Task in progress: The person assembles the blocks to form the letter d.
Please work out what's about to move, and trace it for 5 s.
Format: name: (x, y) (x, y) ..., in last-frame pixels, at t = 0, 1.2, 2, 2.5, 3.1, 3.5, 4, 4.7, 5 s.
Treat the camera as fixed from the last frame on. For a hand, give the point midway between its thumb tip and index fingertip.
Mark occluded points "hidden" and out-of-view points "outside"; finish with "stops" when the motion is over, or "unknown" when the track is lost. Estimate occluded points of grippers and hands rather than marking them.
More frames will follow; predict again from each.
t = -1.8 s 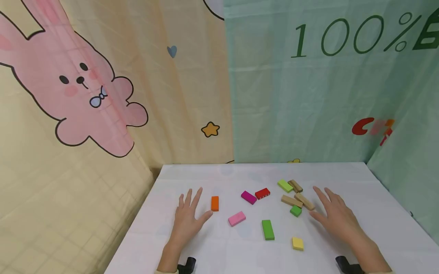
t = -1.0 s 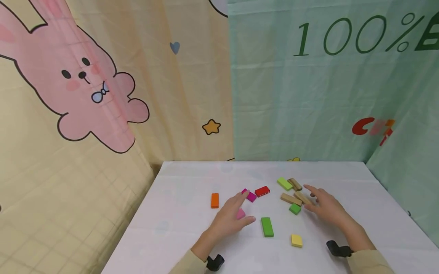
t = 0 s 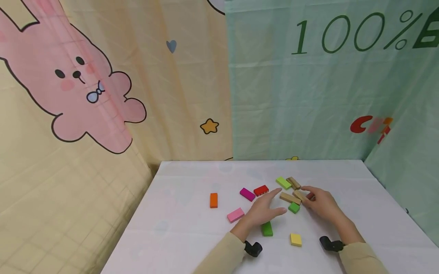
light wooden block: (301, 197) (301, 198) (293, 203) (288, 204) (285, 210) (283, 214) (281, 217) stops
left hand: (284, 199) (285, 201) (285, 204) (286, 206) (284, 211) (282, 216) (281, 219) stops
right hand: (302, 197) (301, 195) (292, 198) (287, 200) (283, 207) (281, 210) (278, 213) (278, 218) (278, 218)

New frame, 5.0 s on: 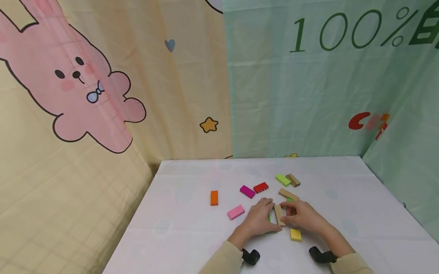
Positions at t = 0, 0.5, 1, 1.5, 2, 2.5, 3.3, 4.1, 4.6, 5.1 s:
right hand: (279, 215) (279, 213) (277, 201) (279, 189) (285, 189) (285, 193) (284, 193) (279, 191) (281, 183) (278, 185)

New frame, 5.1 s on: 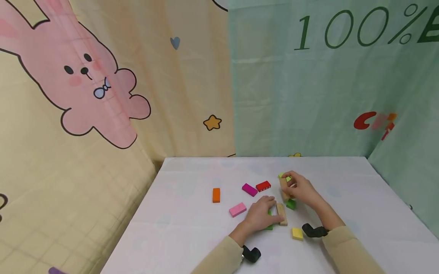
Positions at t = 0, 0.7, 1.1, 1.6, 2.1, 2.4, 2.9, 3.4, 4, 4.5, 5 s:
light wooden block: (285, 189) (278, 192) (280, 193) stops
right hand: (281, 183) (275, 187) (278, 188) (278, 189) (278, 190) (278, 192) (277, 196) (278, 195) (292, 180) (296, 176) (295, 179)

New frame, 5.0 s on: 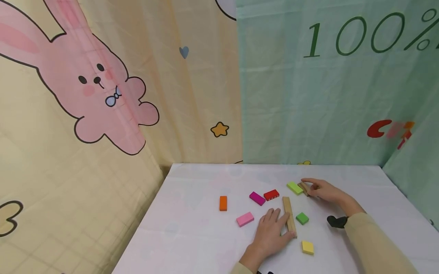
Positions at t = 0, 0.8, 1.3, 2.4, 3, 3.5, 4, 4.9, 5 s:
darker wooden block: (305, 189) (308, 189) (309, 189) (311, 185) (305, 182) (298, 181) (291, 183) (286, 189) (285, 189)
right hand: (305, 188) (309, 189) (311, 188) (313, 182) (307, 179) (298, 178) (291, 180) (284, 186) (284, 187)

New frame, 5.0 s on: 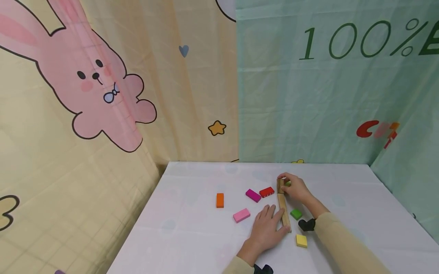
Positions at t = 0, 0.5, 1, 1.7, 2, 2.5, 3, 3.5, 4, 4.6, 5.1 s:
right hand: (279, 184) (278, 187) (277, 188) (277, 190) (277, 188) (280, 183) (286, 179) (288, 181) stops

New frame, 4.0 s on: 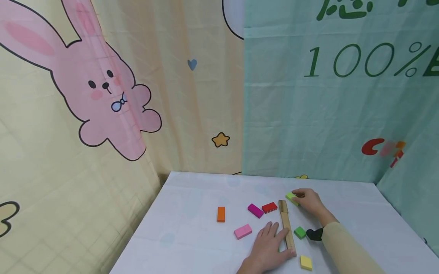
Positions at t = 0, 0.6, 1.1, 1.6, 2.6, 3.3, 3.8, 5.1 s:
lime green block: (292, 198) (292, 198) (292, 198) (291, 197) (293, 196) (294, 195) (292, 194) (282, 190)
right hand: (292, 197) (292, 197) (291, 197) (290, 197) (290, 192) (293, 192) (291, 192) (282, 186)

